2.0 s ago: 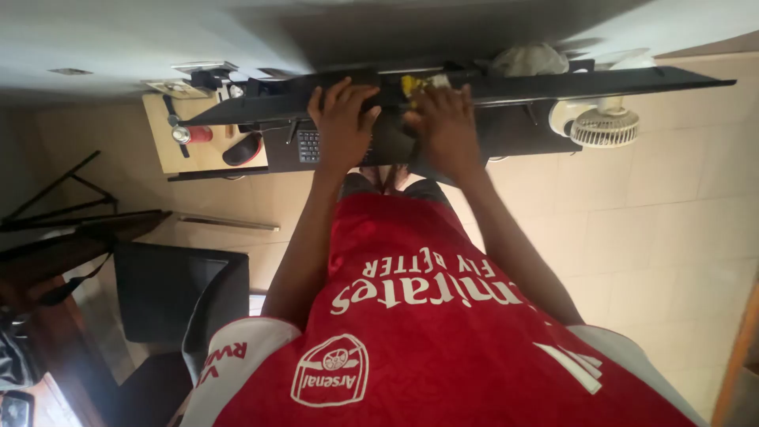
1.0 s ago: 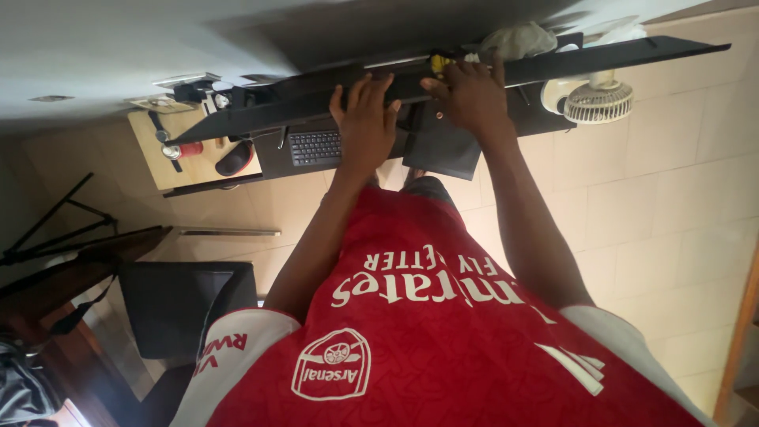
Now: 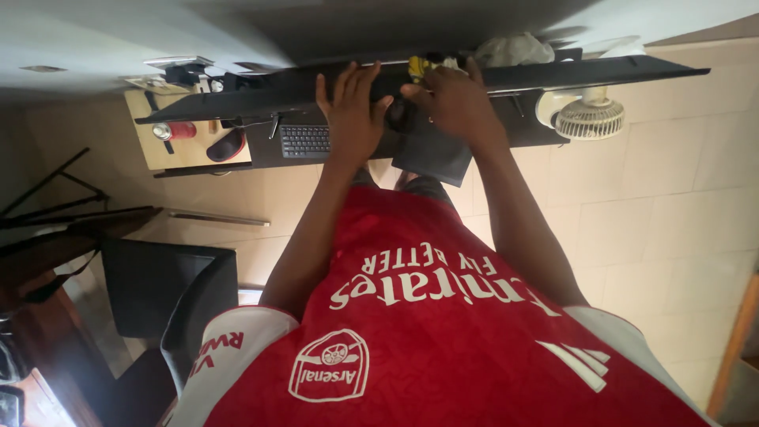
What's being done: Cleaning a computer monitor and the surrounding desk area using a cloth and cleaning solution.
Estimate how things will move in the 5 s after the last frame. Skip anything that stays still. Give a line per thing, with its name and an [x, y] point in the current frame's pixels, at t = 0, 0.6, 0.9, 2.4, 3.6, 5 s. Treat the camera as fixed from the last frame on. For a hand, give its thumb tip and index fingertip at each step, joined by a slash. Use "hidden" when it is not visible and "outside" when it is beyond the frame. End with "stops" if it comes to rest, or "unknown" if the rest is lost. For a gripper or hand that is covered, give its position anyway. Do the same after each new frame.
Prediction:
yellow and grey patterned cloth: [425, 66] [388, 68] [384, 70] hidden [464, 58] [471, 52]
left hand: [390, 98]/[376, 64] [389, 103]/[368, 59] [389, 101]/[369, 59] [389, 101]/[372, 65] [439, 97]/[434, 63] [446, 94]/[444, 70]
right hand: [408, 91]/[423, 82] [392, 87]/[394, 79] [403, 101]/[384, 82] [408, 85]/[406, 84] [447, 90]/[462, 76] [454, 84]/[465, 74]

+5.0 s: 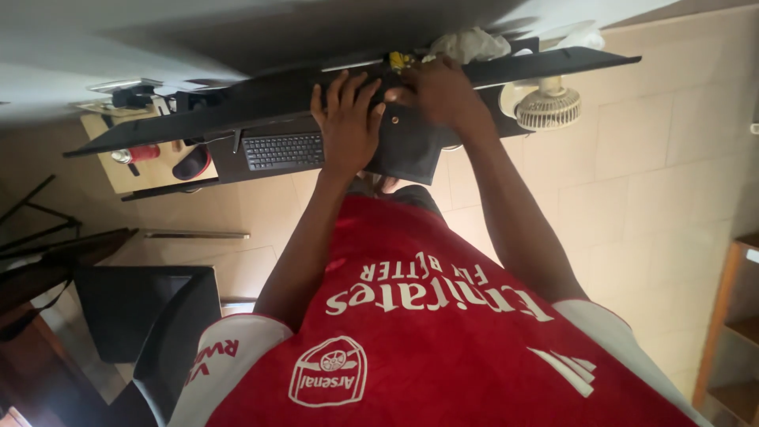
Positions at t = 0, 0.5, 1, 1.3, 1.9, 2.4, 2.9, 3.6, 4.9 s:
yellow and grey patterned cloth: [403, 61] [407, 70] [480, 61] [453, 71] [490, 61] [518, 54] [569, 50] [611, 44] [620, 51]
left hand: [381, 106]/[376, 82] [405, 103]/[396, 78] [449, 99]/[438, 68] [453, 90]/[444, 55] [484, 90]/[478, 57] [495, 88]/[482, 59] [533, 72]/[510, 42] [541, 75]/[525, 53] [527, 81]/[522, 64]
right hand: [389, 94]/[402, 82] [401, 94]/[411, 81] [471, 82]/[485, 71] [454, 101]/[449, 73] [471, 79]/[471, 78] [503, 82]/[515, 64] [569, 78]/[569, 51] [626, 63]/[617, 54] [622, 68]/[634, 51]

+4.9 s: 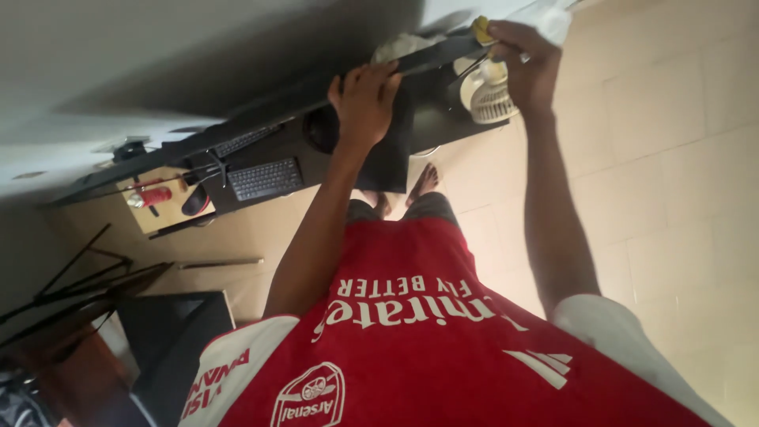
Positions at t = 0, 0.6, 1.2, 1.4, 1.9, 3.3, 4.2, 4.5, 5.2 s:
yellow and grey patterned cloth: [483, 31] [484, 59] [454, 67] [458, 71] [471, 61] [451, 52] [442, 70] [408, 84] [431, 77]
left hand: [396, 81]/[392, 65] [393, 74]/[386, 72] [381, 77]/[390, 62] [373, 86]/[386, 69] [374, 86]/[405, 66] [356, 82]/[381, 67] [358, 80]/[378, 75] stops
right hand: [494, 47]/[495, 28] [465, 75]/[492, 54] [440, 78]/[461, 65] [448, 78]/[466, 68] [452, 69]/[477, 61] [430, 72]/[461, 59] [420, 79]/[449, 72] [378, 90]/[410, 85] [410, 82]/[435, 75]

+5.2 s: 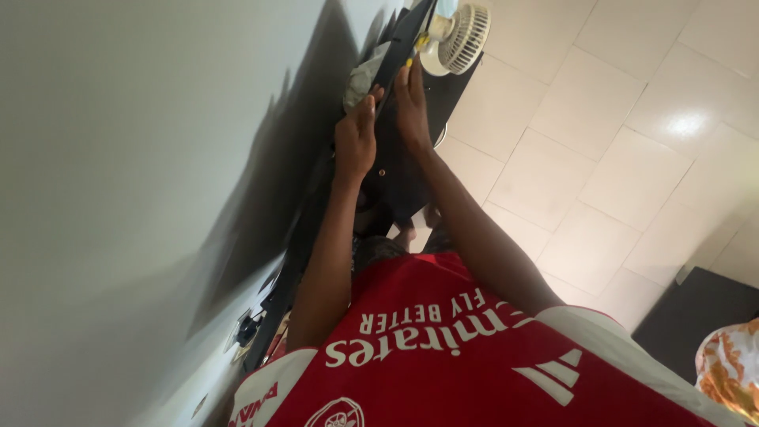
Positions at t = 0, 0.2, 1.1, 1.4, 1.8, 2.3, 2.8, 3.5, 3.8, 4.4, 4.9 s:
yellow and grey patterned cloth: [415, 52] [400, 75] [416, 37] [398, 83] [398, 84] [391, 94] [389, 90] [402, 68] [399, 76] [400, 75] [406, 65]
left hand: [369, 102]/[380, 92] [368, 101]/[378, 91] [371, 92]/[378, 83] [370, 90]/[379, 82] [370, 92]/[379, 85] [368, 92]/[376, 89] [361, 115]/[367, 111] [381, 79]/[374, 79] [382, 78]/[384, 65] stops
right hand: [404, 71]/[415, 49] [387, 103]/[405, 73] [397, 69]/[424, 31] [381, 114]/[401, 79] [379, 118]/[401, 80] [373, 126]/[397, 91] [371, 126]/[396, 85] [390, 93]/[405, 67] [387, 106]/[401, 76] [391, 99]/[404, 75] [394, 90]/[408, 62]

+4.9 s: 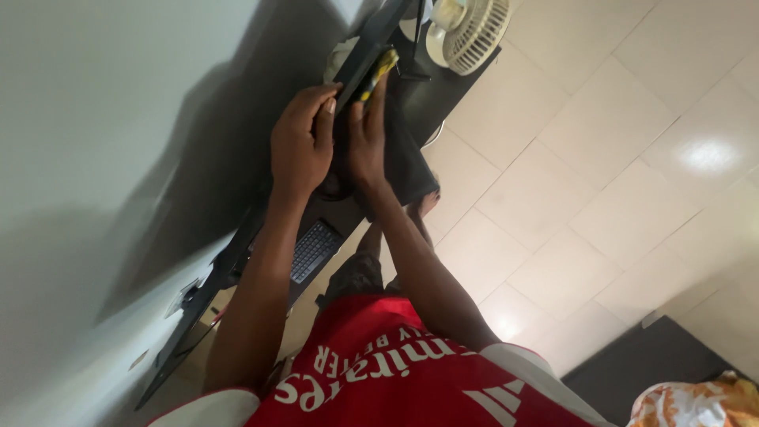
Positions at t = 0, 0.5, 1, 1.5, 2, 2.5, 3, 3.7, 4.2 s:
yellow and grey patterned cloth: [378, 75] [389, 62] [385, 63] [387, 59] [382, 69] [379, 68] [408, 28] [409, 29] [392, 61]
left hand: [329, 103]/[336, 88] [328, 102]/[333, 87] [350, 66]/[340, 58] [352, 67]/[350, 55] [353, 69]/[353, 55] [352, 64]/[357, 50] [354, 62]/[359, 48] [354, 64]/[358, 49] [349, 71]/[355, 52]
right hand: [358, 104]/[384, 71] [374, 89]/[395, 59] [369, 86]/[383, 67] [371, 86]/[388, 55] [367, 98]/[384, 70] [366, 103]/[389, 65] [395, 55]/[416, 27] [391, 55]/[415, 25] [385, 82]/[394, 62]

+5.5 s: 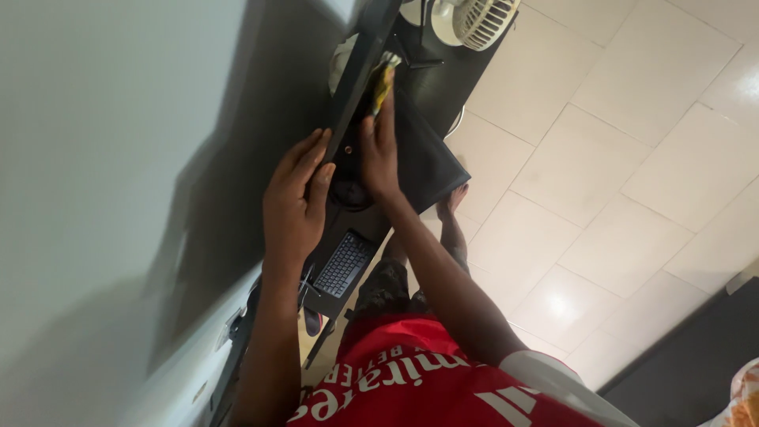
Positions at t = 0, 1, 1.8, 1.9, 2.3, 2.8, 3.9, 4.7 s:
yellow and grey patterned cloth: [384, 82] [414, 28] [415, 28] [412, 27] [404, 48] [402, 45] [419, 38] [418, 17]
left hand: [328, 164]/[326, 133] [327, 169]/[314, 156] [330, 174]/[306, 158] [330, 172]/[307, 157] [373, 122]/[351, 75] [379, 108]/[352, 64] [381, 103]/[356, 65] [377, 102]/[355, 69]
right hand: [367, 117]/[388, 84] [405, 47]/[417, 20] [424, 41]/[423, 16] [417, 44]/[424, 13] [394, 72]/[403, 44] [385, 81]/[407, 41] [435, 31]/[410, 10] [406, 48]/[421, 14]

